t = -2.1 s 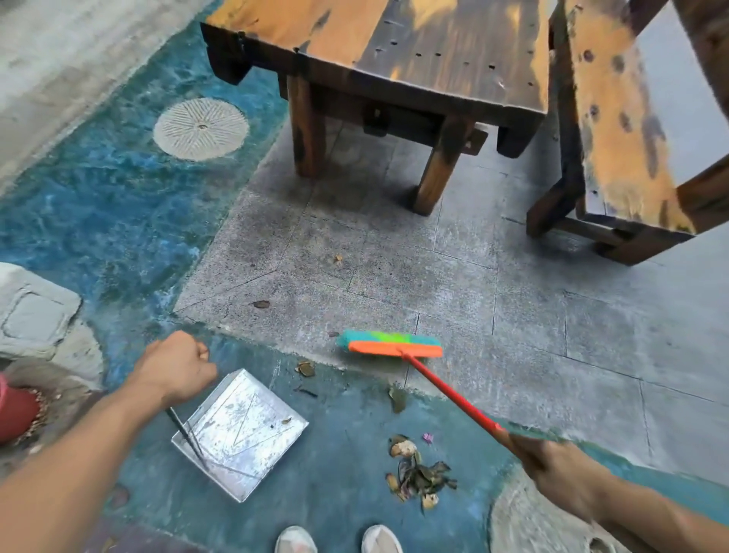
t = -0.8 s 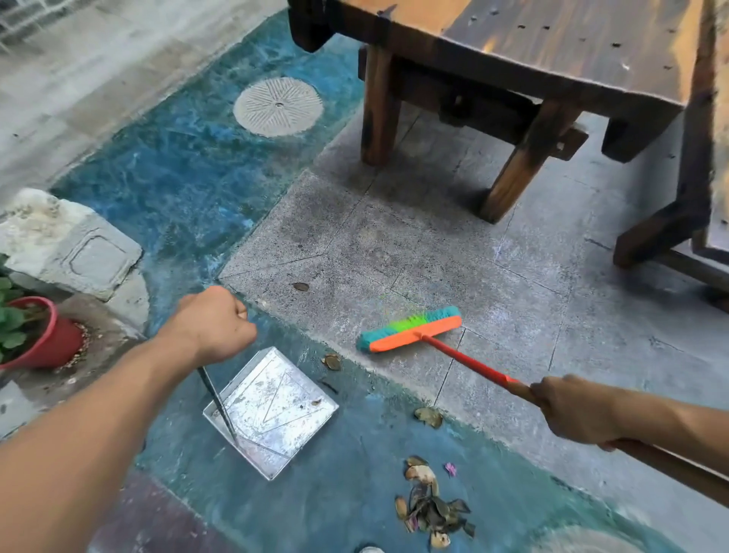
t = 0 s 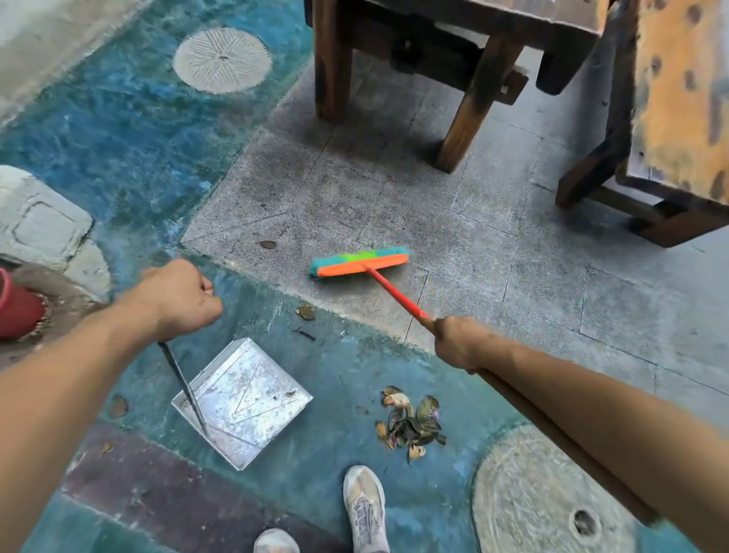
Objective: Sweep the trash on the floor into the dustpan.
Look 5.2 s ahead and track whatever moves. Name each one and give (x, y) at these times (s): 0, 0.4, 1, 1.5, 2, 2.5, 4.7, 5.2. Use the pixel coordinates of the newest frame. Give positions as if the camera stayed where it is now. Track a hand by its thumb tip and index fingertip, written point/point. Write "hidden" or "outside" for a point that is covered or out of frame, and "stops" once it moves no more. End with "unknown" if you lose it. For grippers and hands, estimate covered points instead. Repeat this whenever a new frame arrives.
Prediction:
broom with orange head and red handle: (362, 265) (329, 310) (298, 321) (195, 203) (216, 304) (305, 500) (395, 416) outside
long-handled metal dustpan: (243, 401) (196, 408) (89, 434) (94, 385) (83, 489) outside outside outside
left hand: (193, 305)/(188, 307) (144, 312)/(136, 312) (37, 342)/(12, 354) (9, 321)/outside outside outside outside outside
right hand: (444, 338)/(439, 337) (431, 407)/(411, 376) (447, 418)/(435, 410) (270, 261)/(266, 254) (334, 348)/(314, 336) (490, 543)/(429, 523) (608, 528)/(600, 530) outside

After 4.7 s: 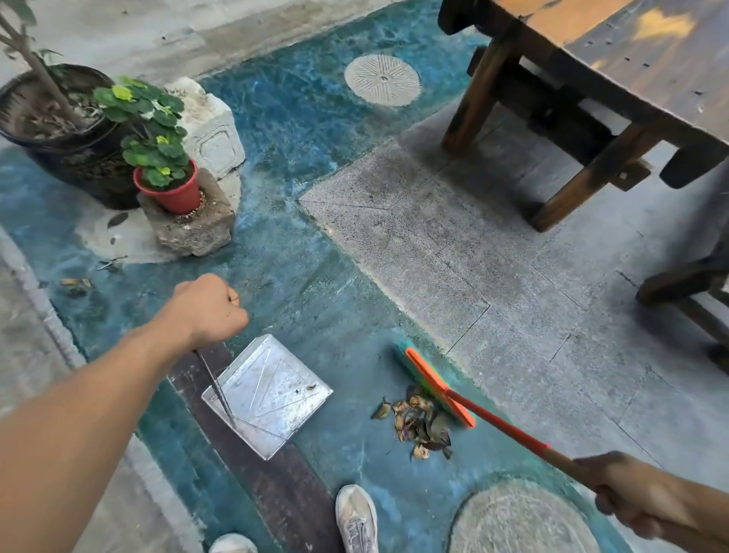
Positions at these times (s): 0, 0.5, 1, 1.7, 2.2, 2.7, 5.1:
broom with orange head and red handle: (439, 387) (228, 340) outside outside outside outside (23, 315)
long-handled metal dustpan: (268, 395) (74, 437) outside outside outside outside outside
left hand: (217, 316)/(218, 313) (7, 352)/(3, 356) outside outside outside outside outside
right hand: (607, 543)/(597, 548) (368, 425)/(367, 433) (80, 366)/(84, 366) outside outside outside (144, 342)/(151, 329)

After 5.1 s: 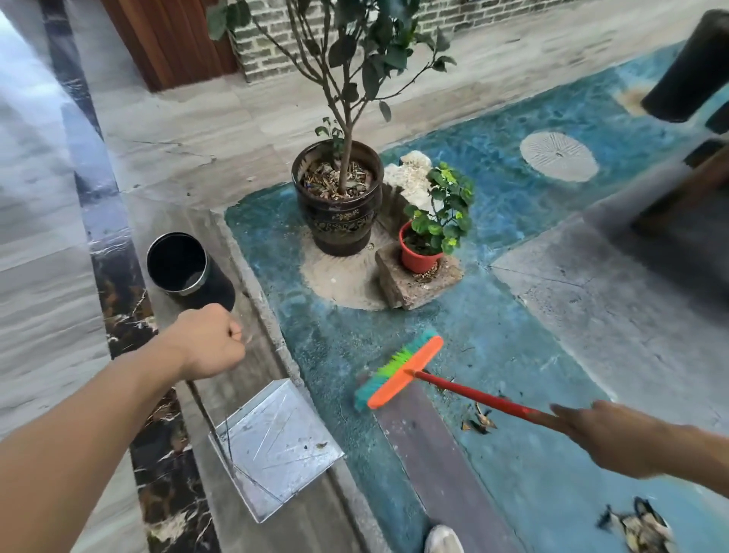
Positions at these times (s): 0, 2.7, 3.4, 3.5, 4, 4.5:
broom with orange head and red handle: (402, 373) (674, 394) (650, 377) (690, 412) outside outside
long-handled metal dustpan: (277, 448) (614, 388) (637, 362) (651, 362) outside outside
left hand: (221, 354)/(216, 358) (584, 302)/(603, 298) (631, 279)/(646, 277) (648, 286)/(665, 282) outside outside
right hand: (586, 439)/(558, 419) outside outside outside outside outside

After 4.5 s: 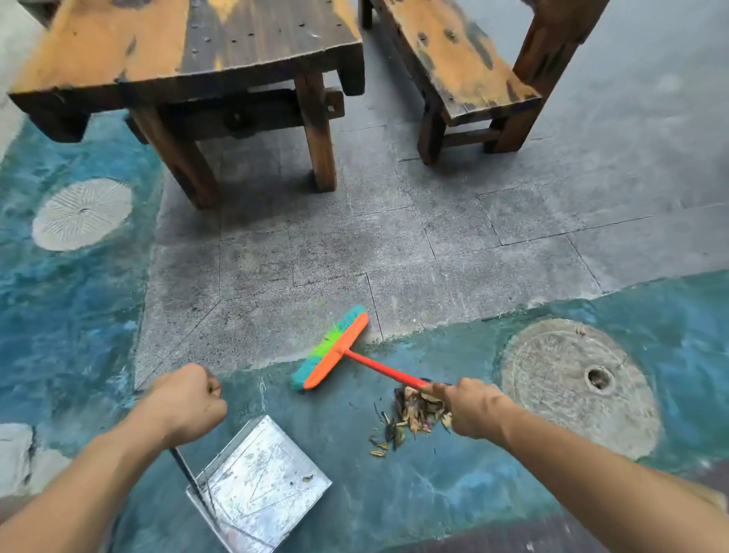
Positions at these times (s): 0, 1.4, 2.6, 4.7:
broom with orange head and red handle: (334, 349) (446, 391) (341, 388) (366, 366)
long-handled metal dustpan: (261, 486) (274, 470) (282, 446) (277, 397)
pile of dry leaves: (415, 414) (415, 414) (373, 439) (305, 403)
left hand: (199, 408)/(189, 408) (272, 420)/(273, 417) (289, 400)/(283, 405) (303, 372)/(292, 369)
right hand: (456, 404)/(429, 385) (475, 547)/outside outside/(320, 542) outside

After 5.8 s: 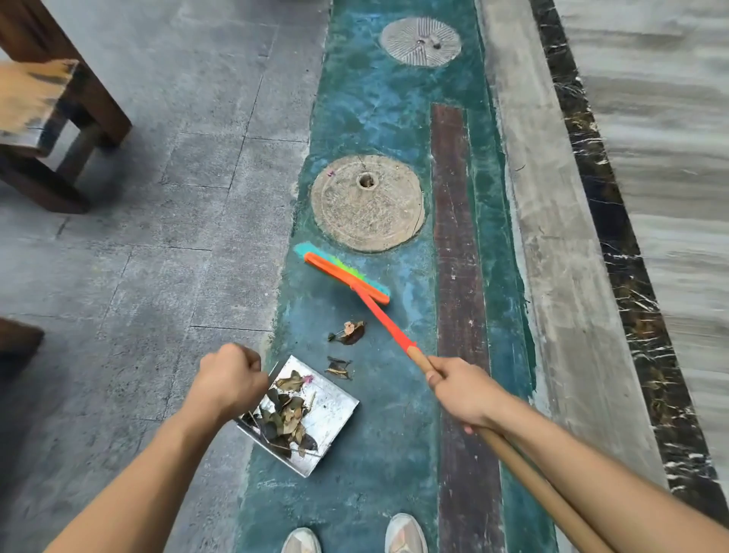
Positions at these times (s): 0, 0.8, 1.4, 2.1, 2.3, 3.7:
broom with orange head and red handle: (345, 276) (263, 361) (270, 379) (338, 334) (307, 368) (314, 320)
long-handled metal dustpan: (300, 415) (273, 431) (268, 439) (255, 443) (248, 442) (175, 469)
pile of dry leaves: (285, 415) (257, 428) (251, 438) (237, 451) (230, 445) (159, 462)
left hand: (243, 379)/(240, 385) (247, 384)/(245, 392) (245, 386)/(242, 397) (226, 408)/(229, 413) (205, 414)/(202, 420) (41, 498)/(26, 482)
right hand: (430, 370)/(416, 370) (410, 507)/(378, 480) outside/(353, 528) (400, 484)/(394, 446) (360, 530)/(354, 490) (468, 434)/(440, 397)

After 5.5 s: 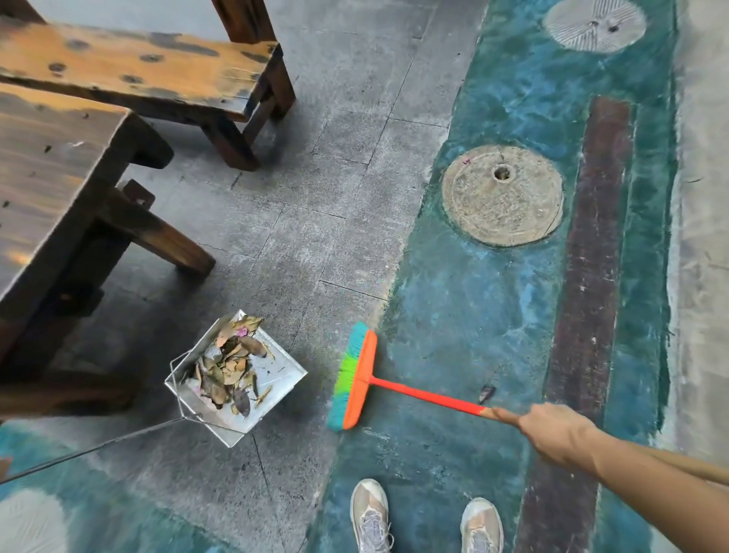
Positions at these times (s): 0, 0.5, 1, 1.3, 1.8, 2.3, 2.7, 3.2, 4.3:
broom with orange head and red handle: hidden hidden (479, 328) (366, 352) (550, 332) (718, 359) (569, 443) (612, 373) (450, 457)
long-handled metal dustpan: hidden hidden (438, 251) (448, 205) (476, 233) (522, 286) (511, 320) (434, 331) (345, 400)
pile of dry leaves: hidden hidden (432, 240) (443, 195) (472, 221) (523, 274) (516, 308) (439, 321) (349, 391)

